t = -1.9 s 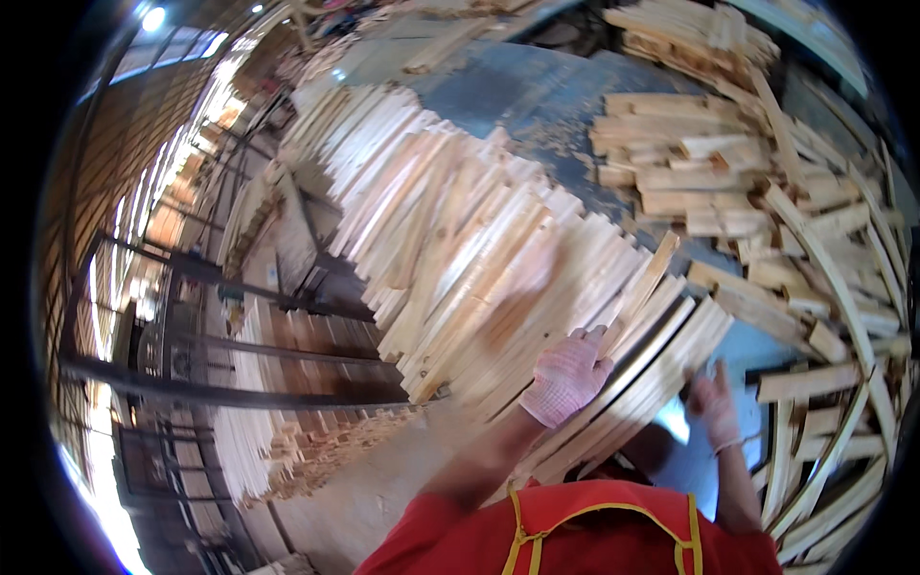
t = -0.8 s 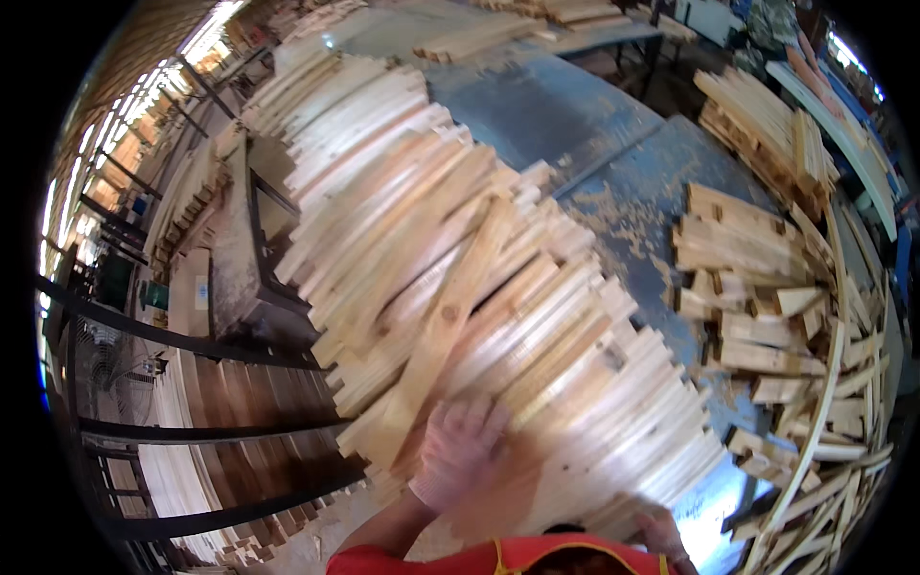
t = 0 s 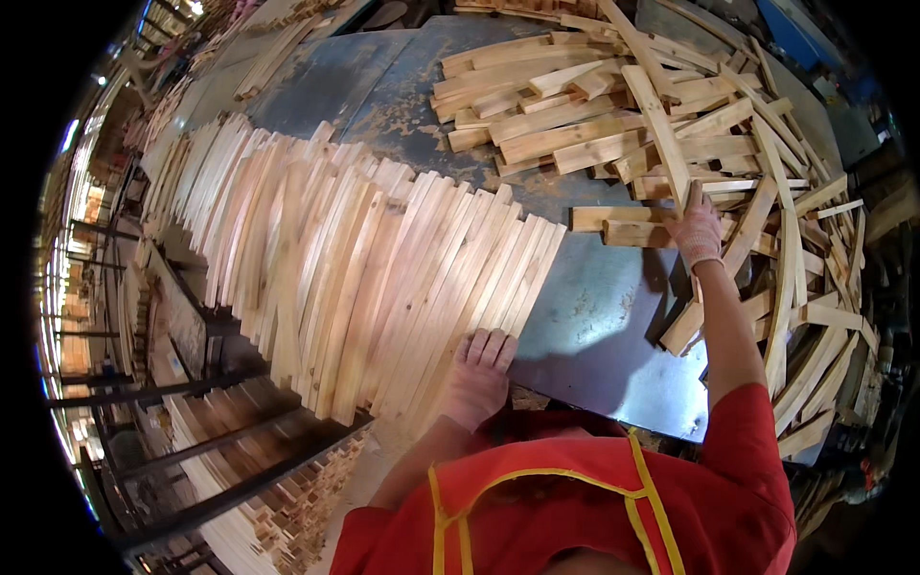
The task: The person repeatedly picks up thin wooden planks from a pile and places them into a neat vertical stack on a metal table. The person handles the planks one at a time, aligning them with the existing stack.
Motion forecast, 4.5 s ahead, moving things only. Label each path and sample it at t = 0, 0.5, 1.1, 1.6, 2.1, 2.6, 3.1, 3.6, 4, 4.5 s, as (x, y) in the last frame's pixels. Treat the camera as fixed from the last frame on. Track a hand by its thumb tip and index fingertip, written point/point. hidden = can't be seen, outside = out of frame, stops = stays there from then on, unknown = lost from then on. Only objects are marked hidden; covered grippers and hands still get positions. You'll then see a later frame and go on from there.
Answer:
long pale wooden plank: (667, 155) (546, 328) (528, 322) (528, 322) (528, 322) (528, 322) (528, 322) (528, 322) (528, 322) hidden
pair of thin wooden planks: hidden (706, 353) (692, 327) (628, 317) (568, 323) (543, 326) stops
thin wooden plank: hidden (691, 268) (691, 268) (691, 268) (628, 308) (566, 320) (557, 327) stops
long tan wooden plank: hidden hidden (840, 298) (840, 298) (840, 298) (840, 298) (593, 172) (590, 319) (568, 335) (568, 335)
golden wooden plank: hidden hidden (763, 315) (763, 315) (763, 315) (763, 315) (763, 315) (763, 315) (763, 315) (612, 340)
flat wooden plank: hidden hidden (703, 223) (703, 223) (703, 223) (703, 223) (703, 223) (703, 223) (703, 223) (680, 216)
left hand: (505, 375)/(514, 342) (490, 387)/(482, 355) (518, 428)/(516, 393) (631, 380)/(597, 334) (569, 374)/(537, 336) (548, 397)/(540, 358) (530, 394)/(530, 363) (546, 393)/(538, 357) (549, 395)/(543, 360) (578, 422)/(583, 386)
right hand: (680, 211)/(703, 177) (523, 371)/(547, 348) (677, 326)/(717, 301) (620, 275)/(636, 261) (611, 343)/(625, 311) (558, 370)/(558, 341) (646, 228)/(659, 188) (548, 437)/(556, 420) (611, 295)/(612, 275) (623, 245)/(640, 227)

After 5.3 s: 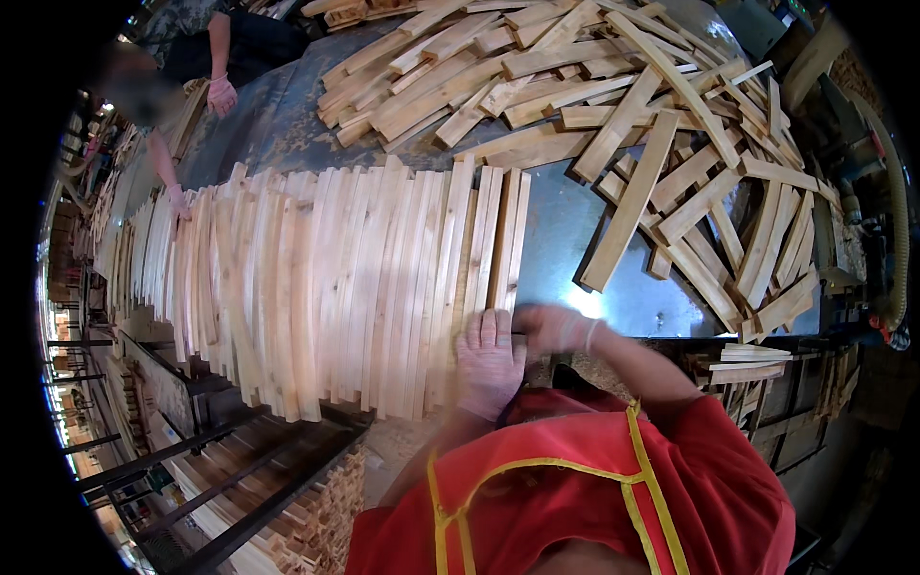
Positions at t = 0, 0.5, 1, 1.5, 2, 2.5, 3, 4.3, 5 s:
golden wooden plank: (500, 266) (475, 277) (475, 277) hidden hidden hidden hidden hidden hidden
flat wooden plank: (515, 262) (498, 271) (498, 271) (498, 271) hidden hidden hidden hidden hidden
smooth wooden plank: (630, 201) (636, 210) (581, 236) (520, 276) (511, 289) (511, 289) (511, 289) hidden hidden
long golden wooden plank: (678, 86) (678, 86) (661, 97) (662, 103) (662, 103) (662, 103) (662, 103) (610, 200) (542, 301)
tan wooden plank: hidden hidden (645, 228) (711, 198) (573, 224) (564, 271) (533, 280) stops
pale wooden plank: hidden hidden hidden (751, 210) (751, 210) (719, 215) (592, 303) (538, 276) (538, 276)
left hand: (519, 349)/(501, 310) (505, 337)/(480, 302) (566, 324)/(539, 295) (515, 356)/(503, 318) (569, 318)/(541, 273) (572, 359)/(564, 324) (527, 355)/(507, 319) (524, 360)/(506, 332) (443, 413)/(456, 414)
right hand: (522, 343)/(513, 327) (592, 260)/(604, 219) (652, 185)/(667, 158) (706, 246)/(725, 242) (660, 246)/(673, 226) (697, 220)/(726, 201) (587, 320)/(602, 276) (623, 270)/(618, 234) (613, 252)/(609, 256)

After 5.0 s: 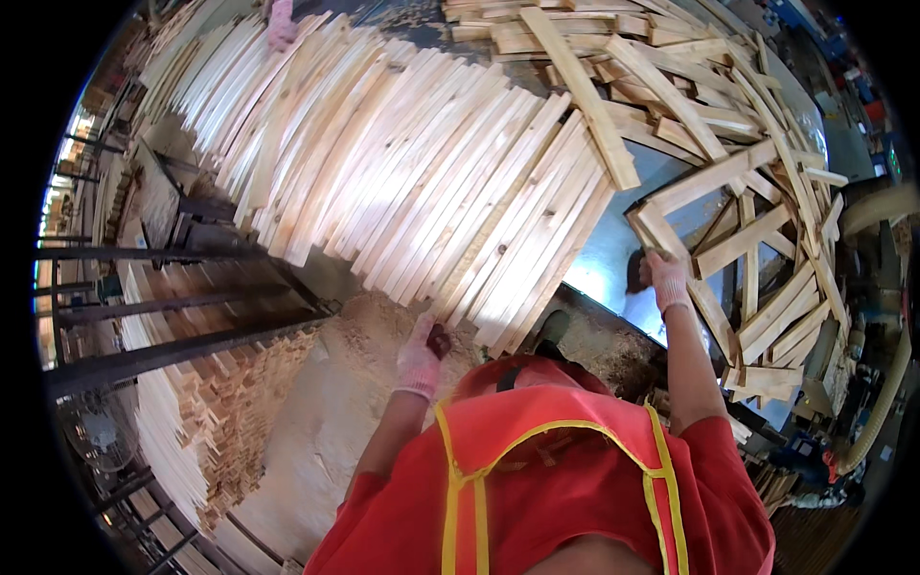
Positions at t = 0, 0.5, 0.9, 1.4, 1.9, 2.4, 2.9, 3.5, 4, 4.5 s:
long golden wooden plank: (563, 262) (551, 259) (583, 257) (599, 256) (541, 214) (415, 173) (361, 148) hidden hidden hidden
long narrow wooden plank: (500, 211) (489, 199) (453, 204) (434, 186) (394, 148) (345, 148) (343, 139) hidden hidden hidden
slender wooden plank: hidden hidden hidden hidden hidden hidden (619, 122) (605, 88) (598, 248) (571, 210)
light wooden plank: hidden (678, 287) (678, 287) (678, 287) (678, 287) (678, 287) (678, 287) (678, 287) (678, 287) (672, 269)
left hand: (426, 315)/(436, 322) (481, 267)/(463, 237) (448, 279)/(438, 253) (432, 286)/(411, 247) (373, 204)/(361, 199) (343, 191)/(322, 178) (340, 199)/(321, 166) (526, 286)/(524, 239) (520, 265)/(499, 211) (543, 277)/(541, 233)
right hand: (647, 250)/(642, 252) (524, 304)/(544, 285) (569, 283)/(572, 266) (578, 300)/(597, 277) (511, 271)/(522, 245) (393, 246)/(429, 221) (561, 233)/(584, 208) (651, 138)/(648, 104) (549, 313)/(552, 315) (653, 283)/(679, 253)

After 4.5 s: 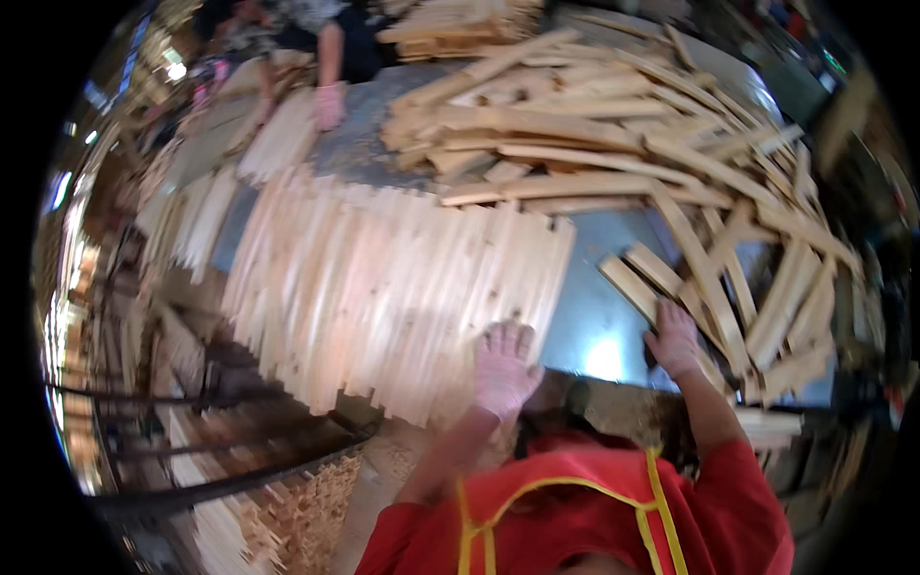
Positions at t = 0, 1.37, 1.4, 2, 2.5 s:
light wooden plank: (661, 316) (558, 309) stops
narrow tan wooden plank: (704, 276) (682, 293) (673, 299) (581, 331) (564, 307)
left hand: (540, 368)/(527, 330) (546, 377)/(544, 341) (545, 377)/(543, 342) (562, 368)/(547, 334) (554, 360)/(553, 343)
right hand: (648, 336)/(664, 298) (675, 280)/(679, 271) (667, 287)/(667, 280) (576, 341)/(581, 349) (557, 330)/(566, 320)

